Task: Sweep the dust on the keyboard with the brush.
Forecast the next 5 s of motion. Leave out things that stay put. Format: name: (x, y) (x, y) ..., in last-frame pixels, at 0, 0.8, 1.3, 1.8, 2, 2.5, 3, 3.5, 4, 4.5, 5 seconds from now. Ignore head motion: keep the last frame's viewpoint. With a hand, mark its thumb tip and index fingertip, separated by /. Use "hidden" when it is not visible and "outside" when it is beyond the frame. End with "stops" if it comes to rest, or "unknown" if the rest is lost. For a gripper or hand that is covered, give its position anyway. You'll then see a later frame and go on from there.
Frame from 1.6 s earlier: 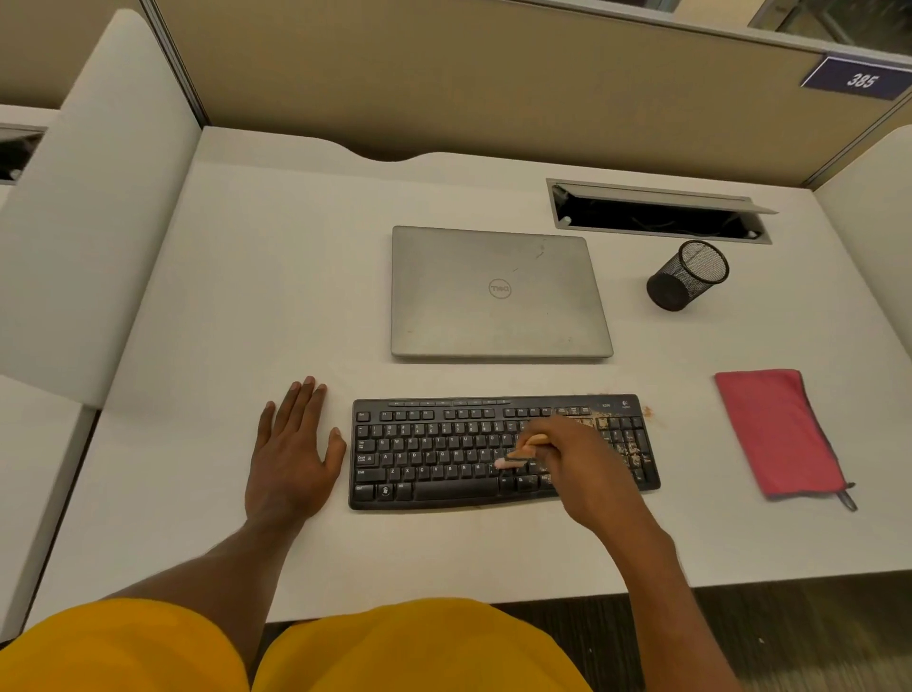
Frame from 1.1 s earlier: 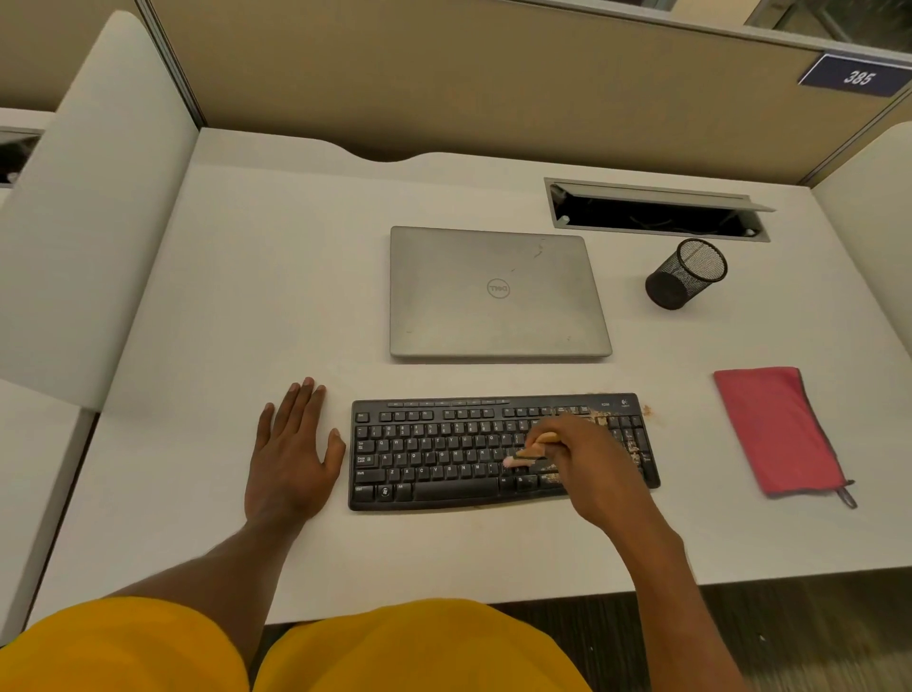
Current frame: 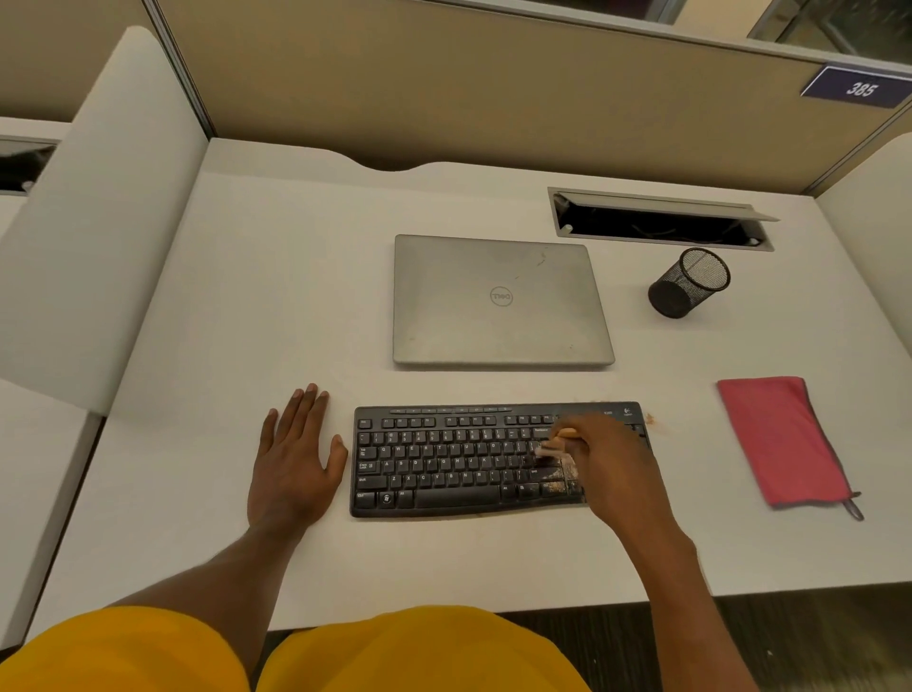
small wooden-handled brush with pink bristles: (557, 442) (553, 427) (557, 437) (558, 439) (560, 427) (561, 442) (563, 480) (559, 466) (553, 476) (510, 488) (537, 492)
right hand: (560, 430)/(545, 431) (570, 417)/(558, 429) (571, 418)/(561, 438) (569, 421)/(562, 443) (574, 414)/(563, 431) (574, 429)/(563, 435) (569, 460)/(559, 472) (571, 461)/(558, 462) (564, 482)/(553, 471) (514, 495)/(498, 483) (542, 504)/(530, 486)

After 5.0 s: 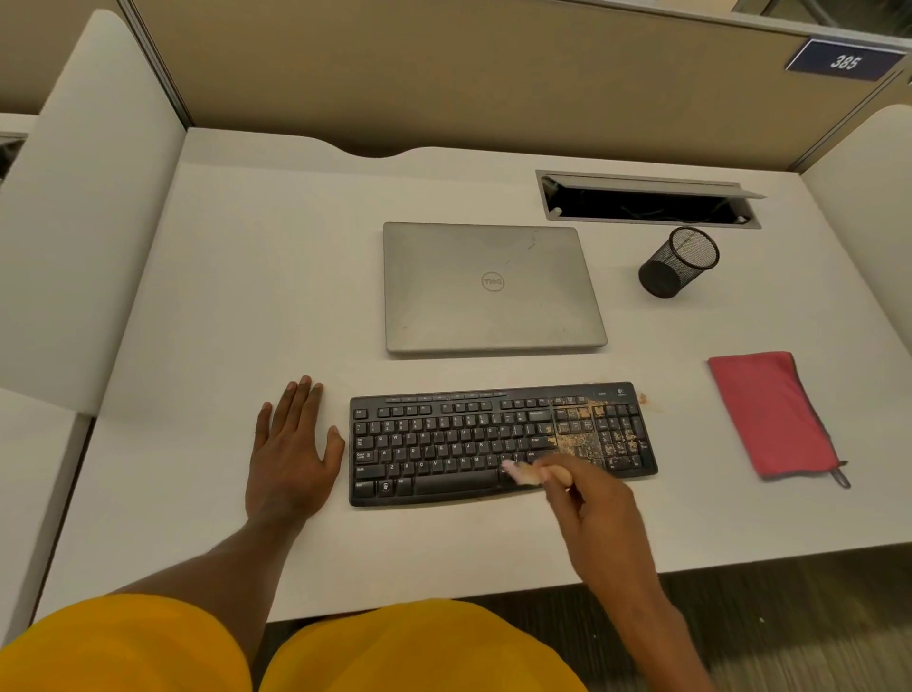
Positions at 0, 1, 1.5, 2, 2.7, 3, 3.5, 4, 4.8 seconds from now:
small wooden-handled brush with pink bristles: (536, 474) (567, 504) (570, 477) (555, 450) (569, 432) (585, 420) (576, 411) (554, 428) (554, 444)
right hand: (541, 484)/(529, 468) (585, 521)/(580, 497) (589, 475)/(578, 476) (576, 442)/(565, 445) (590, 423)/(580, 428) (604, 408)/(595, 419) (597, 403)/(588, 409) (563, 419)/(551, 420) (568, 436)/(556, 440)

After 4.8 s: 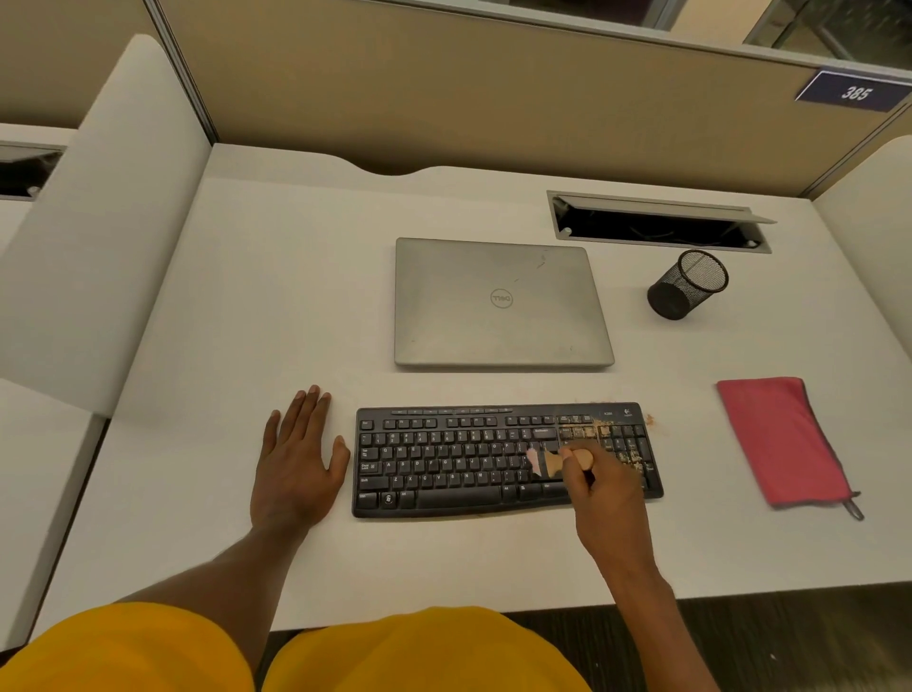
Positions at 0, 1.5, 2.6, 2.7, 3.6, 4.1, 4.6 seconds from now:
small wooden-handled brush with pink bristles: (557, 462) (519, 469) (568, 444) (547, 435) (525, 445) (534, 451) (533, 447)
right hand: (572, 455)/(559, 458) (526, 463)/(509, 464) (576, 446)/(562, 447) (560, 434)/(547, 439) (539, 437)/(522, 437) stops

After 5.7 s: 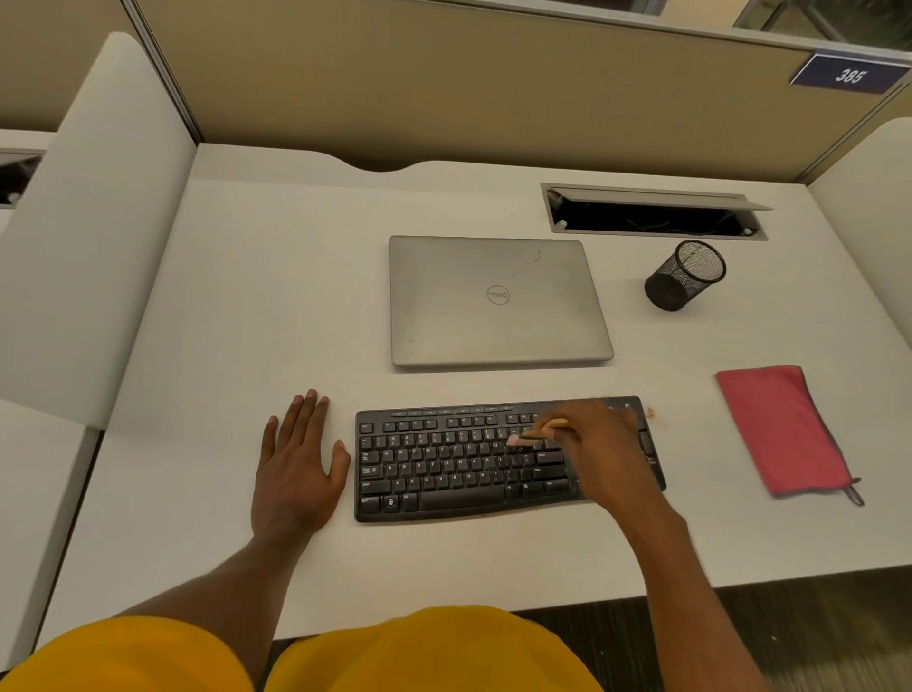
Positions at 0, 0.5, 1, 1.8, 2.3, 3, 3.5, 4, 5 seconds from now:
small wooden-handled brush with pink bristles: (536, 434) (530, 422) (535, 410) (584, 398) (599, 398) (596, 395) (580, 402) (581, 408) (609, 401)
right hand: (545, 425)/(531, 429) (546, 410)/(533, 413) (545, 393)/(534, 402) (606, 373)/(595, 389) (621, 381)/(609, 387) (613, 391)/(603, 392) (599, 398)/(589, 404) (597, 402)/(585, 407) (628, 396)/(613, 400)

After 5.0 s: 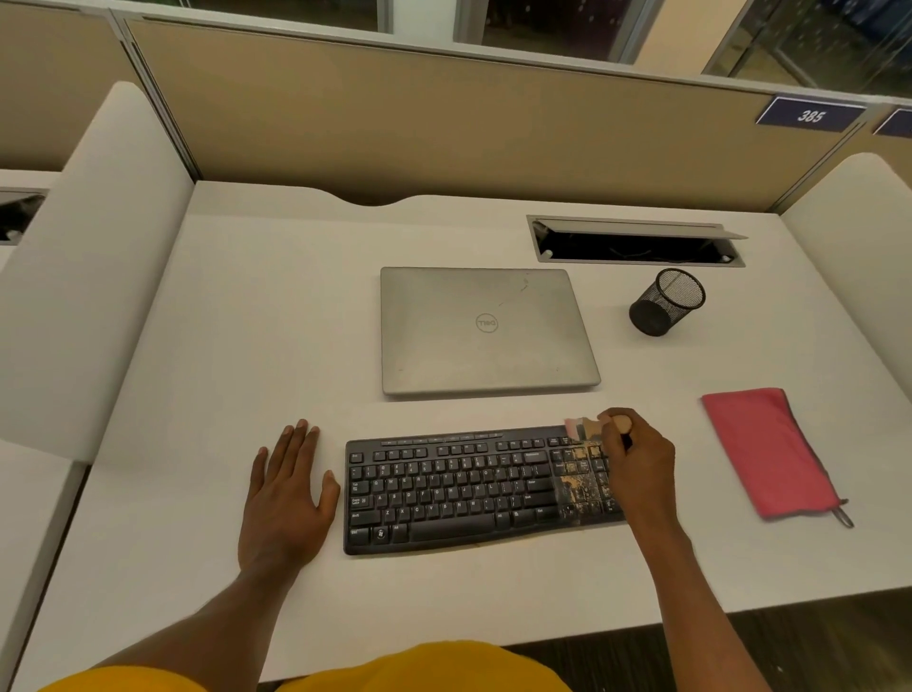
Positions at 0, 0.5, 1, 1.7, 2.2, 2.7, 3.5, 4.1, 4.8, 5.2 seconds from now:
small wooden-handled brush with pink bristles: (596, 427) (596, 435) (564, 434) (606, 429) (616, 415) (633, 411) (604, 416) (617, 452) (609, 431) (613, 454)
right hand: (614, 422)/(599, 426) (613, 424)/(601, 436) (578, 423)/(566, 429) (629, 418)/(614, 425) (636, 401)/(621, 404) (654, 401)/(640, 401) (629, 404)/(614, 408) (639, 436)/(625, 443) (627, 430)/(614, 428) (631, 442)/(620, 455)

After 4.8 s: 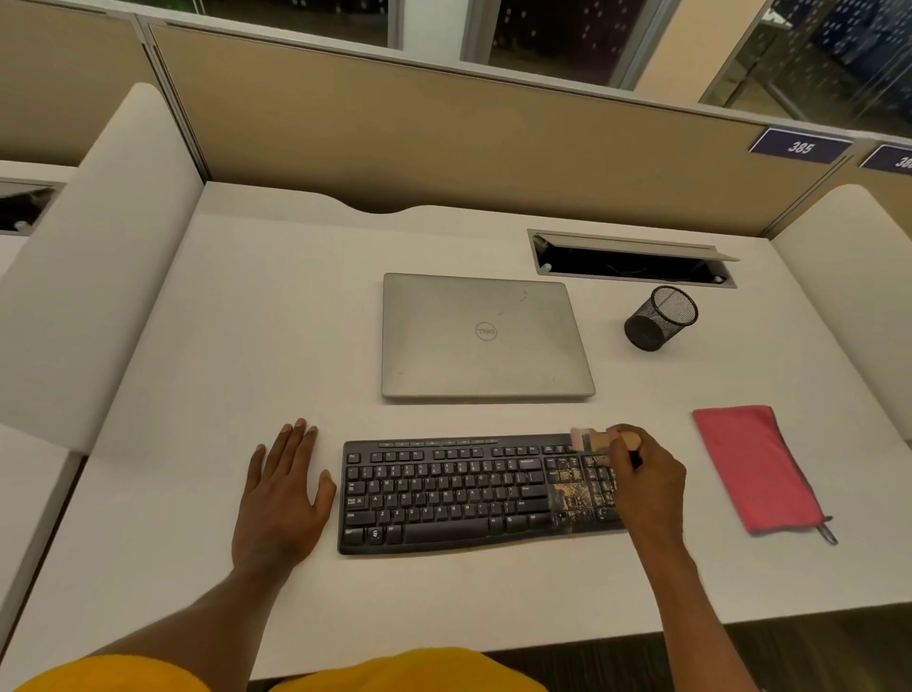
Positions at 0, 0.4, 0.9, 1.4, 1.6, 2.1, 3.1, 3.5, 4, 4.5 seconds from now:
small wooden-handled brush with pink bristles: (603, 439) (606, 462) (604, 477) (597, 481) (598, 453) (607, 453) (599, 450) (564, 458) (555, 460) (575, 442)
right hand: (620, 439)/(608, 437) (624, 450)/(613, 463) (618, 451)/(610, 472) (610, 461)/(606, 480) (614, 448)/(603, 453) (625, 451)/(613, 454) (601, 439)/(589, 442) (585, 445)/(570, 451) (568, 450)/(555, 451) (595, 434)/(582, 440)

